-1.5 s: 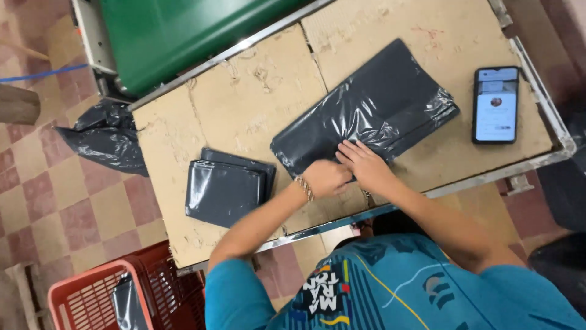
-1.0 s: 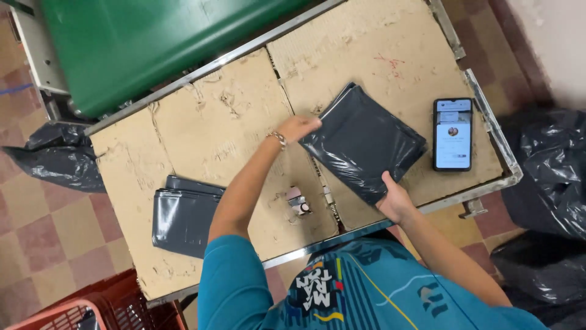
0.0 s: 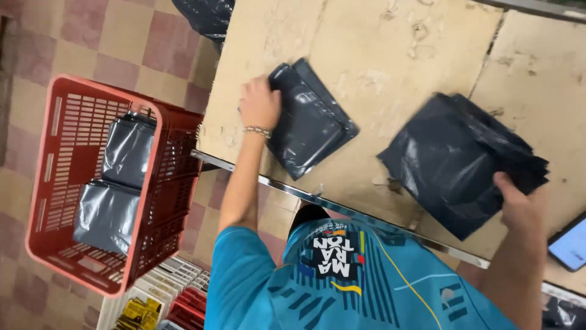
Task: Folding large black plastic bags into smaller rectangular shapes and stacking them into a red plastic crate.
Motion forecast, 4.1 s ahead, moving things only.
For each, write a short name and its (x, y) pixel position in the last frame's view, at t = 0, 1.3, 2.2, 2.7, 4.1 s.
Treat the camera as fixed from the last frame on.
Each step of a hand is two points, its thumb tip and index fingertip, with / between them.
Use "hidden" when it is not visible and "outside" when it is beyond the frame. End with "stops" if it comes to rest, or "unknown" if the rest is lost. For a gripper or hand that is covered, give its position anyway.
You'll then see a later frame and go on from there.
black plastic bag bundle: (462, 163) (300, 114) (85, 151) (118, 147) (129, 145)
left hand: (276, 92)/(267, 80) (288, 98)/(271, 75) (22, 132)/(24, 133) (100, 140)/(99, 141) (306, 41)/(308, 45)
right hand: (500, 171)/(512, 157) (273, 178)/(274, 143) (83, 140)/(78, 127) (117, 199)/(149, 183) (469, 83)/(459, 81)

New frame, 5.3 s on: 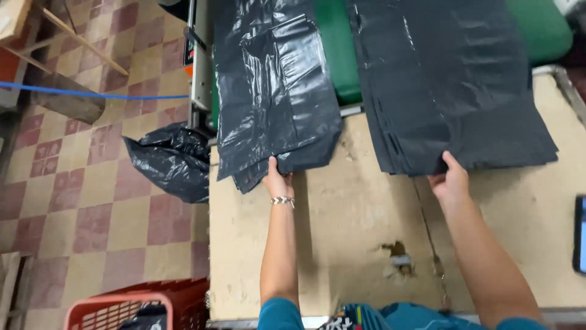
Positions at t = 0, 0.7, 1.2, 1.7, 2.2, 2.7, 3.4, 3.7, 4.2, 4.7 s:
black plastic bag bundle: (273, 82) (283, 187) (284, 190) (282, 184) (298, 286) (299, 192) (308, 184) (304, 187) (301, 191) (313, 223)
black plastic bag bundle: (449, 82) (406, 253) stops
left hand: (274, 156)/(276, 165) (318, 266)/(311, 245) (318, 266)/(317, 264) (262, 278)/(262, 267) outside (207, 160)/(218, 160) (267, 180)/(258, 183) (294, 196)/(288, 191) (233, 189)/(269, 191) (244, 217)/(243, 209)
right hand: (444, 147)/(448, 156) (362, 236)/(370, 225) (350, 238)/(360, 224) (329, 238)/(323, 228) outside (334, 139)/(344, 143) (323, 138)/(343, 132) (321, 138)/(342, 128) (322, 153)/(320, 124) (392, 231)/(371, 230)

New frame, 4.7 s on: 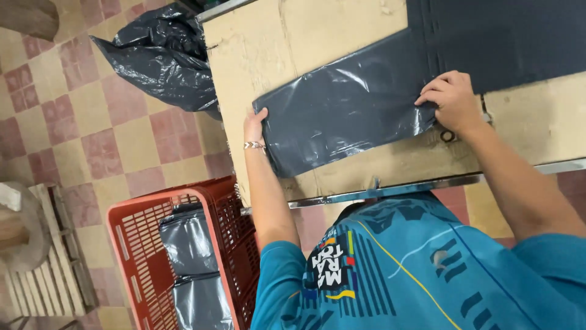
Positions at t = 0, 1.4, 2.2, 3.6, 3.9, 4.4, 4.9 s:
black plastic bag bundle: (343, 108) (326, 129) (317, 130) stops
black plastic bag bundle: (504, 39) (504, 39) outside outside (569, 99) (490, 23) (470, 24)
left hand: (266, 108)/(261, 100) (287, 123)/(278, 121) (428, 35)/(424, 45) (456, 137)/(474, 130) outside/(554, 258) outside outside
right hand: (444, 101)/(418, 103) (448, 118)/(447, 110) outside outside outside outside outside

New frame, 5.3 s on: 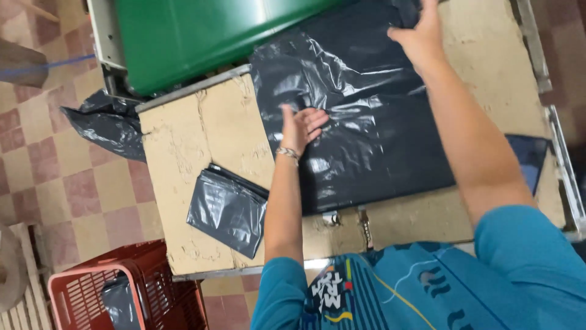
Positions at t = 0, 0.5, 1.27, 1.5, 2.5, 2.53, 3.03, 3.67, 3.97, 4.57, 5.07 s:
black plastic bag bundle: (229, 211) (229, 211) (229, 211) (229, 211) (229, 211) (229, 211) (229, 211) (216, 171) hidden hidden hidden
black plastic bag bundle: (357, 115) (364, 165) (394, 182) (412, 165) (419, 164) (418, 165) (319, 220) (228, 216) (194, 236) outside (119, 305)
left hand: (279, 106)/(317, 109) (277, 154)/(268, 148) (370, 156)/(371, 181) (366, 145)/(361, 148) (379, 144)/(365, 129) (380, 146)/(367, 132) (267, 254)/(259, 236) (213, 192)/(203, 184) (173, 232)/(157, 223) (68, 327)/outside (110, 295)/(110, 303)
right hand: (388, 31)/outside (461, 168)/(440, 164) (388, 230)/(382, 223) (421, 200)/(413, 204) (491, 228)/(503, 220) (480, 226)/(494, 217) (366, 218)/(366, 202) (248, 220)/(261, 203) (224, 219)/(215, 200) (113, 324)/(114, 303) (167, 322)/(165, 321)

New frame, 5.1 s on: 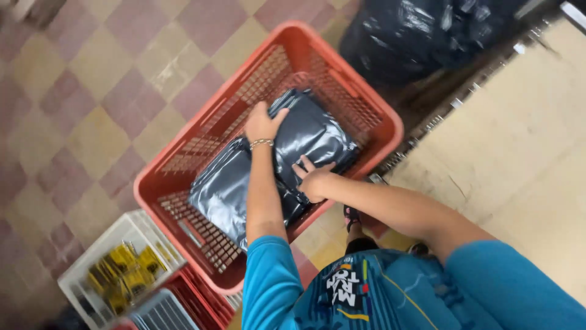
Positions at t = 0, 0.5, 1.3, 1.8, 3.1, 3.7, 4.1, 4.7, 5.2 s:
left hand: (289, 110)/(269, 111) (330, 116)/(310, 100) outside outside outside outside outside (473, 277)/(460, 258) (516, 231)/(513, 223)
right hand: (316, 198)/(300, 190) (391, 236)/(377, 226) outside outside outside outside outside outside outside

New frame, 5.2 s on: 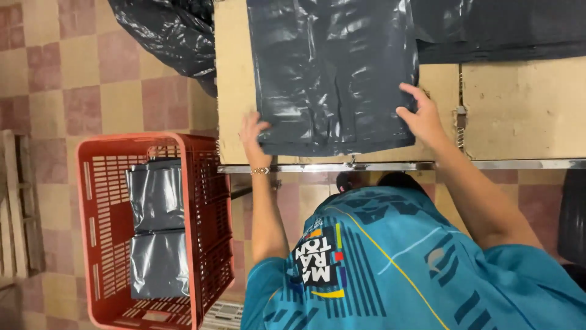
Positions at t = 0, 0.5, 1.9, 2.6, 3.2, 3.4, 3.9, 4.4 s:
black plastic bag bundle: (331, 69) (326, 85) (317, 20) (323, 73) (318, 83) (322, 87) (333, 92) (301, 102)
left hand: (266, 125)/(265, 121) (235, 166)/(230, 160) (279, 24)/(294, 20) (256, 60)/(237, 52) (292, 128)/(269, 94) (289, 136)/(280, 138) (279, 87)/(285, 97) (263, 96)/(254, 97)

